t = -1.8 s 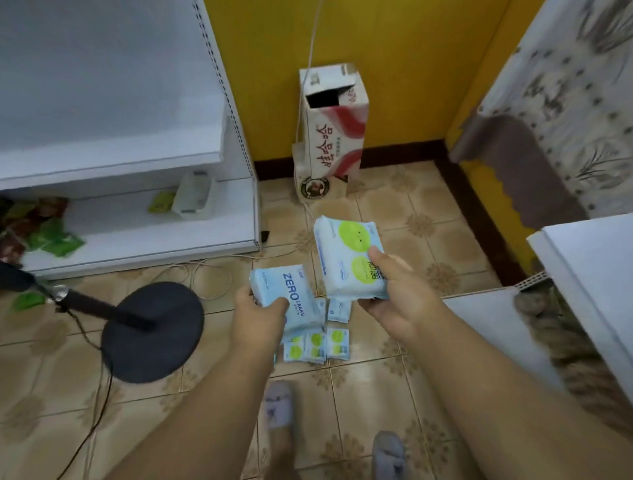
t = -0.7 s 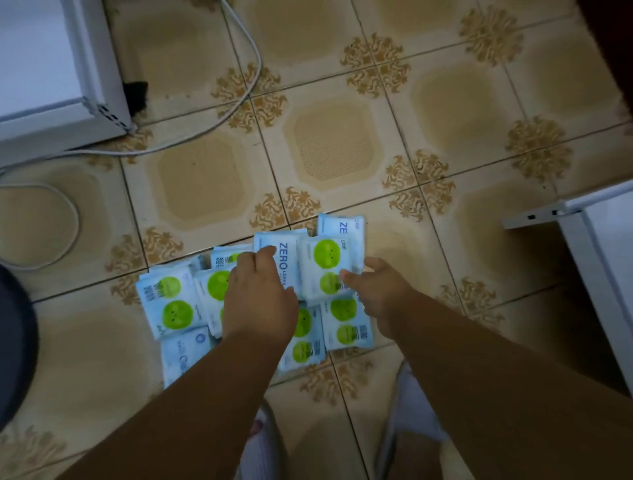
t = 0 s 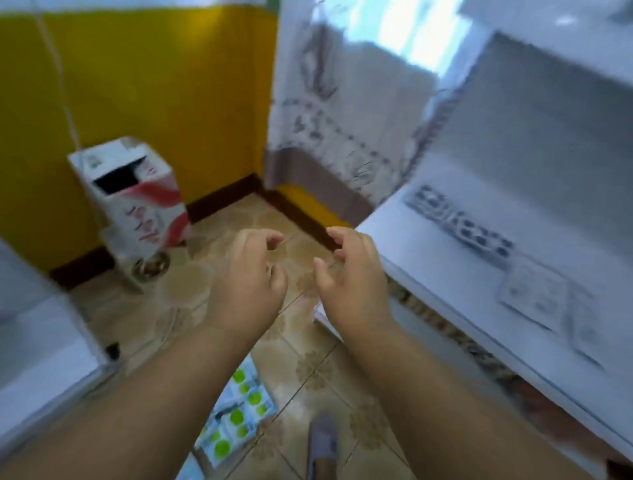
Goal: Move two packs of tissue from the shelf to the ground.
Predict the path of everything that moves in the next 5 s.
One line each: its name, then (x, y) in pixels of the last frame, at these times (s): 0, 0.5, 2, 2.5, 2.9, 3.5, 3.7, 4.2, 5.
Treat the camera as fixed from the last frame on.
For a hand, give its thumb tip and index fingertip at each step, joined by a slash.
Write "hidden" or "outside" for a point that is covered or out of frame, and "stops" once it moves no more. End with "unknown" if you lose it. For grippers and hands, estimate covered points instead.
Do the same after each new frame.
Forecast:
blue tissue pack with green circles: hidden hidden hidden hidden outside hidden hidden outside (216, 447)

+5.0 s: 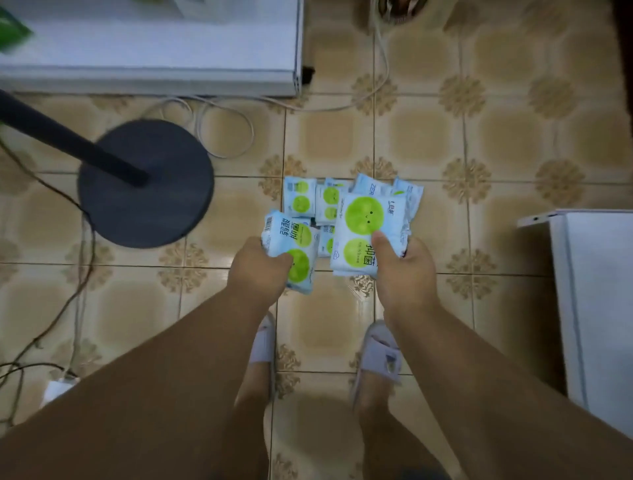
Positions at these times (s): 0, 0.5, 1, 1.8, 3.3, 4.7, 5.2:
blue tissue pack with green circles: (291, 247) (303, 230) stops
blue tissue pack with green circles: (368, 234) (339, 235) (332, 237) stops
left hand: (282, 254)/(274, 247) (298, 236)/(286, 225) (306, 247)/(305, 221) unknown
right hand: (377, 228)/(377, 237) (343, 234)/(347, 238) (335, 233)/(352, 219) unknown

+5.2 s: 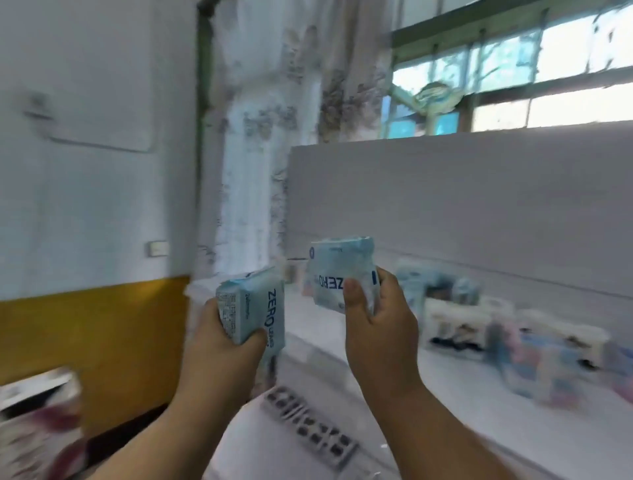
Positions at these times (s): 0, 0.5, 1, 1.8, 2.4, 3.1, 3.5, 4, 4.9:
blue ZERO tissue pack: (253, 310) outside outside outside outside outside stops
blue ZERO tissue pack with green circles: (343, 273) outside outside outside outside stops
left hand: (263, 332)/(247, 294) outside outside outside outside outside outside (152, 478)/(170, 427) (368, 277)/(374, 261)
right hand: (350, 279)/(356, 268) outside outside outside outside outside outside (185, 470)/(223, 399) (397, 274)/(409, 257)

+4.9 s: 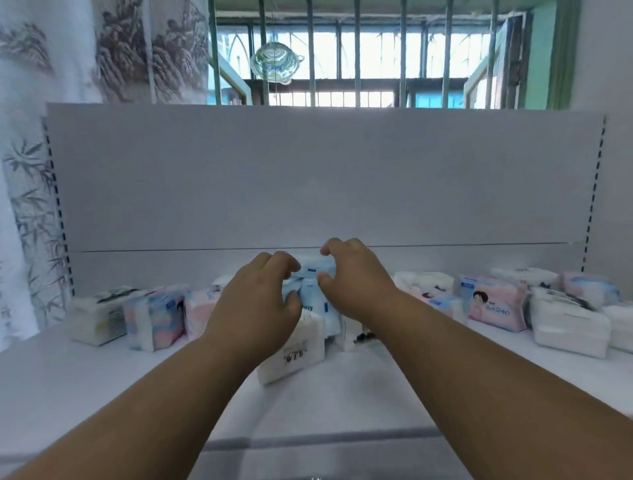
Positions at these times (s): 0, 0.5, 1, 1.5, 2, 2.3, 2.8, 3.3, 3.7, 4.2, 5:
blue ZERO tissue pack: (312, 267) (303, 240) (306, 235) (236, 232) hidden hidden hidden hidden hidden hidden hidden
blue ZERO tissue pack: hidden hidden hidden (303, 229) outside hidden hidden hidden hidden hidden hidden
left hand: (296, 287)/(297, 263) (295, 228)/(271, 233) (298, 234)/(276, 217) (229, 241)/(207, 207) unknown
right hand: (318, 270)/(321, 247) (313, 238)/(313, 243) (343, 272)/(342, 263) (328, 227)/(319, 206) outside unknown

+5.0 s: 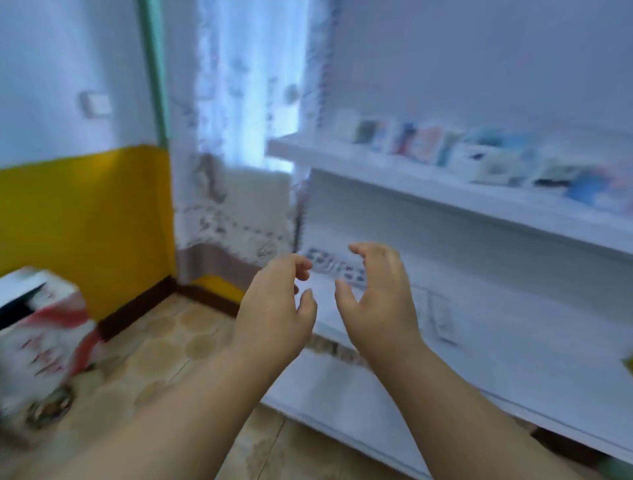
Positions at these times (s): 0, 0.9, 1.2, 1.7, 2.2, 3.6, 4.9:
blue ZERO tissue pack: (497, 132) (497, 132) (497, 132) (494, 98) (376, 188) outside hidden
blue ZERO tissue pack: (521, 150) (521, 150) (521, 150) (562, 74) (457, 127) (179, 474) hidden
left hand: (318, 286)/(321, 264) (522, 137)/(532, 117) (498, 126)/(497, 110) (483, 87)/(474, 79) (351, 176)/(357, 185) outside (195, 372)/(192, 342)
right hand: (351, 281)/(359, 248) (552, 137)/(557, 119) (522, 134)/(514, 142) (577, 78)/(586, 62) (468, 145)/(489, 128) (183, 471)/(185, 454) (217, 339)/(219, 314)

